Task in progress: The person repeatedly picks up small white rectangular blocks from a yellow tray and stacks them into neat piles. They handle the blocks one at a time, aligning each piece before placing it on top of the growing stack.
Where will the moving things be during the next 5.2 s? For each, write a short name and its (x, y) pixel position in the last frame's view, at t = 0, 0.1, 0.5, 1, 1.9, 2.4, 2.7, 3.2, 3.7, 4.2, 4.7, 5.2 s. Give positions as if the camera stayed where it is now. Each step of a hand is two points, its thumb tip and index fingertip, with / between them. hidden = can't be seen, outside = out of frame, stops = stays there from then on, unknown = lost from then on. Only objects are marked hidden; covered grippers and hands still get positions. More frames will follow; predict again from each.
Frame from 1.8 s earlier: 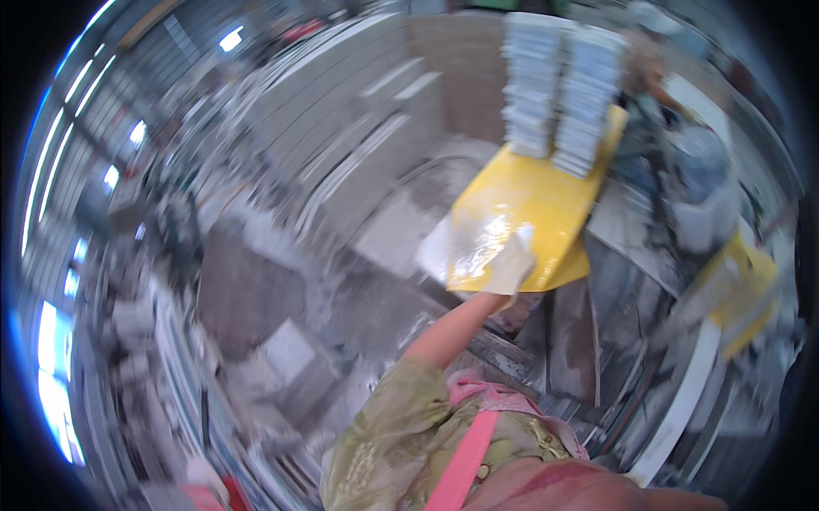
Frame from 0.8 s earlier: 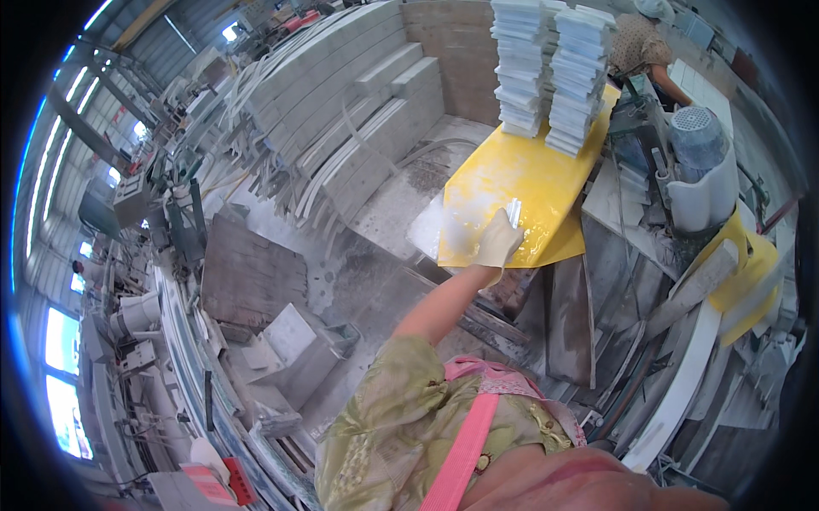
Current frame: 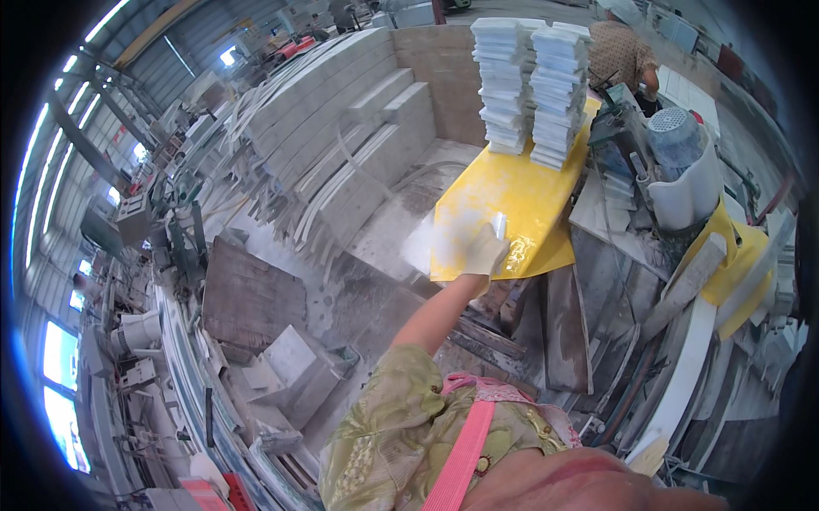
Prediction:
stack of white marble tiles: (499, 226) (500, 227) (503, 227) (484, 234) (484, 240) (480, 240) (481, 242) (485, 240) (494, 237) (494, 243) (489, 241) (485, 237)
left hand: (507, 240)/(493, 235) (507, 240)/(493, 235) (511, 244)/(499, 233) (492, 244)/(477, 237) (495, 250)/(476, 232) (492, 244)/(472, 229) (491, 249)/(471, 226) (493, 249)/(476, 232) (503, 248)/(483, 233) (505, 252)/(469, 223) (497, 257)/(462, 222) (500, 251)/(460, 217)
right hand: (635, 444)/(665, 437) (633, 443)/(663, 434) (670, 436)/(676, 436) (526, 249)/(529, 246) (655, 431)/(669, 425) (644, 432)/(669, 417) (665, 424)/(682, 412) (664, 409)/(683, 385) (591, 281)/(588, 277) (490, 260)/(492, 248) (677, 392)/(690, 393) (664, 407)/(681, 399)

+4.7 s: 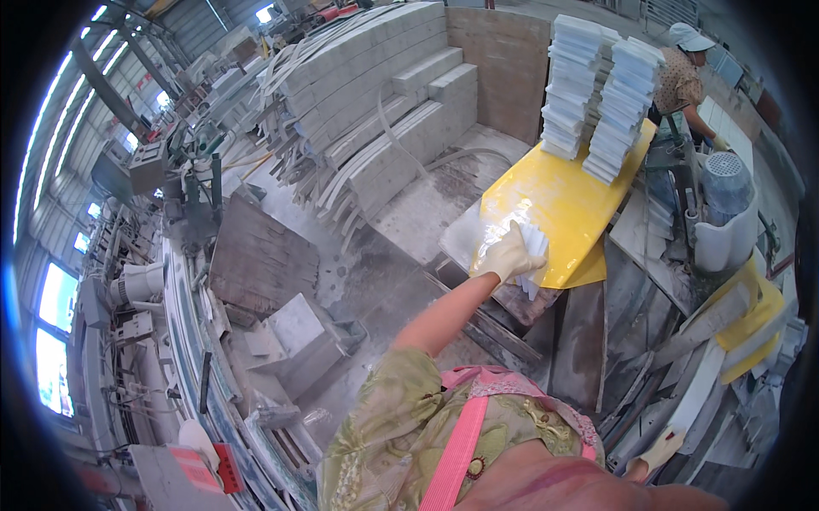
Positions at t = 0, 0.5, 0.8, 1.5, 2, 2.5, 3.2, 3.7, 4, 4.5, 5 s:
stack of white marble tiles: (532, 247) (530, 242) (529, 241) (530, 241) (513, 243) (522, 253) (512, 244) (531, 255) (534, 255) (541, 267) (539, 256)
small bunch of white marble tiles: hidden hidden hidden hidden hidden (685, 407) (685, 401) (693, 382) (575, 283) hidden hidden
left hand: (538, 265)/(506, 221) (542, 260)/(507, 216) (539, 258)/(508, 218) (538, 255)/(510, 218) (530, 251)/(497, 214) (535, 249)/(510, 212) (528, 248)/(494, 212) (543, 268)/(508, 226) (548, 269)/(513, 228) (547, 264)/(515, 228) (551, 282)/(519, 231)
right hand: (673, 426)/(683, 430) (658, 438)/(675, 434) (661, 432)/(684, 414) (676, 415)/(693, 392) (686, 399)/(694, 391) (681, 413)/(698, 402) (677, 409)/(691, 389) (699, 381)/(697, 377) (591, 284)/(584, 282) (546, 274)/(555, 258) (521, 288)/(543, 266)

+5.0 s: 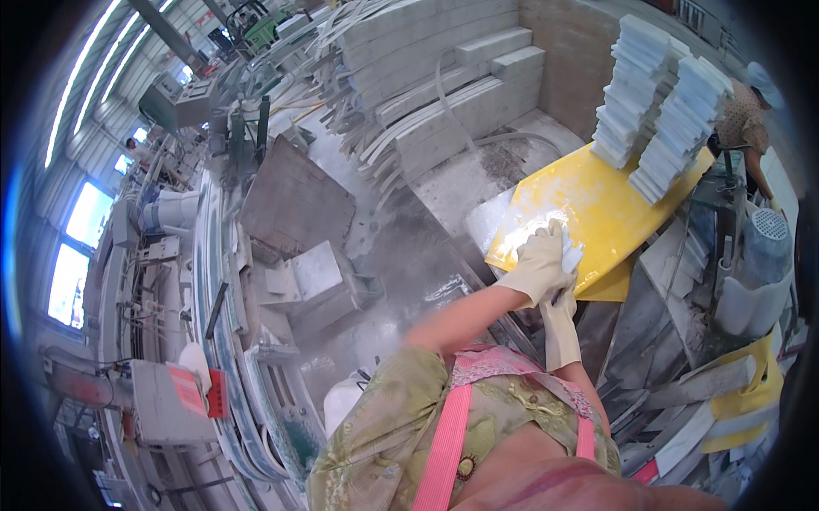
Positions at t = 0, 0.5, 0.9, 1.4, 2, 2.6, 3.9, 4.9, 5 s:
stack of white marble tiles: (566, 253) (558, 239) (546, 247) (550, 248) (545, 243) (557, 245) (634, 191) stops
left hand: (570, 283)/(550, 222) (549, 271)/(562, 212) (511, 227)/(513, 216) (530, 236)/(526, 218) (535, 243)/(506, 208) (545, 268)/(536, 227) (638, 186)/(628, 198) (591, 172)/(590, 171) (591, 174)/(588, 174)
right hand: (541, 281)/(568, 264) (604, 248)/(608, 234) (575, 232)/(566, 221) (571, 236)/(566, 222) (561, 235)/(561, 216) (557, 249)/(562, 227) (646, 205)/(653, 204) (616, 457)/(615, 450) (623, 449)/(622, 441)

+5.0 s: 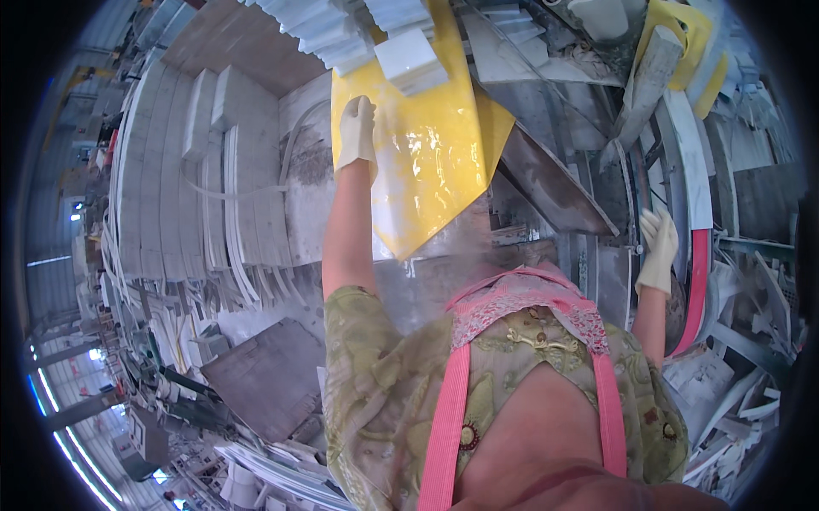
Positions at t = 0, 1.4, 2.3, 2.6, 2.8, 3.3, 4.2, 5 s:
left hand: (365, 95)/(365, 95) (389, 59)/(392, 57) (499, 169)/(498, 162) (488, 175)/(485, 176) (490, 176)/(488, 176) (498, 175)/(497, 178) (501, 174)/(500, 175) (488, 174)/(484, 174)
right hand: (663, 209)/(652, 201) (485, 87)/(488, 74) (687, 216)/(694, 203) (682, 221)/(695, 204) (680, 216)/(694, 204) (679, 213)/(696, 205) (677, 224)/(698, 218) (690, 270)/(703, 249)

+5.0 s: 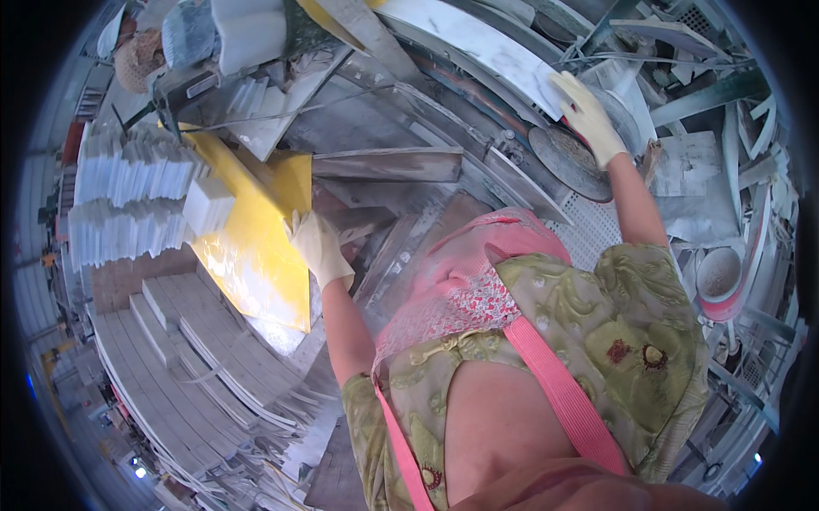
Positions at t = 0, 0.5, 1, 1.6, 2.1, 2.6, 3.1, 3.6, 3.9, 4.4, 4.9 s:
small bunch of white marble tiles: (553, 92) (548, 87) (518, 73) (443, 57) (270, 252) (281, 265) (277, 272) (278, 273) (268, 283) (273, 281) (275, 282)
small bunch of white marble tiles: hidden hidden hidden hidden hidden hidden hidden hidden (508, 64) (509, 64) (489, 50)
left hand: (318, 218)/(318, 220) (318, 220)/(314, 216) (316, 220)/(314, 218) (317, 211)/(307, 203) (287, 253)/(276, 252) (254, 265)/(273, 266) (285, 266)/(279, 271) (278, 254)/(271, 257) (262, 278)/(265, 281) (267, 271)/(263, 274) (267, 278)/(264, 279)
right hand: (555, 105)/(548, 77) (552, 108)/(545, 72) (525, 91)/(513, 58) (438, 69)/(447, 66) (277, 262)/(285, 252) (303, 271)/(282, 251) (299, 275)/(290, 255) (363, 181)/(347, 159) (513, 80)/(506, 51) (510, 84)/(498, 50) (492, 73)/(474, 37)

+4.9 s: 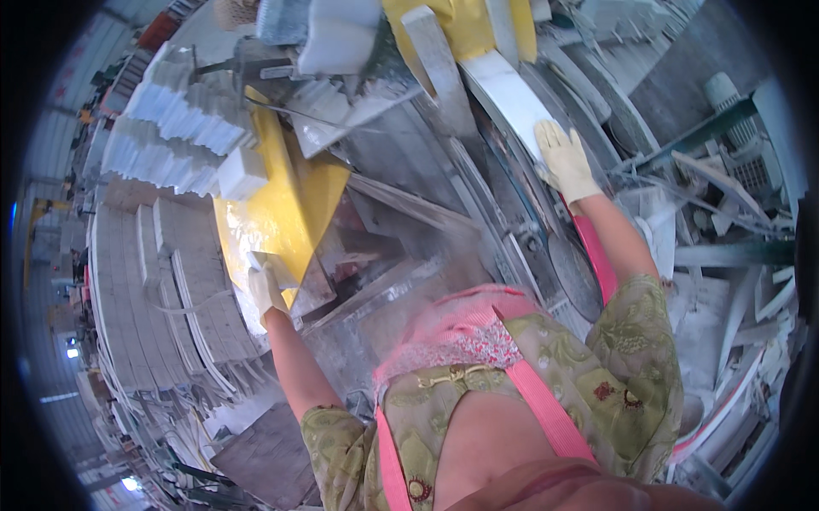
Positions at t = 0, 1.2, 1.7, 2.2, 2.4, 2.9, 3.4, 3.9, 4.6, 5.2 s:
small bunch of white marble tiles: (273, 270) (280, 251) (275, 262) (275, 266) (275, 268) (276, 270) (276, 271) (275, 269) stops
small bunch of white marble tiles: (548, 143) (288, 253) hidden hidden hidden hidden hidden hidden hidden hidden
left hand: (267, 263)/(264, 262) (271, 246)/(273, 253) (278, 251)/(263, 257) (276, 256)/(260, 261) stops
right hand: (541, 166)/(539, 126) (273, 271)/(279, 258) (406, 209)/(416, 206) (530, 205)/(535, 204) (528, 204)/(531, 203) (526, 208)/(530, 207) (529, 208)/(531, 203) (530, 199)/(533, 197) stops

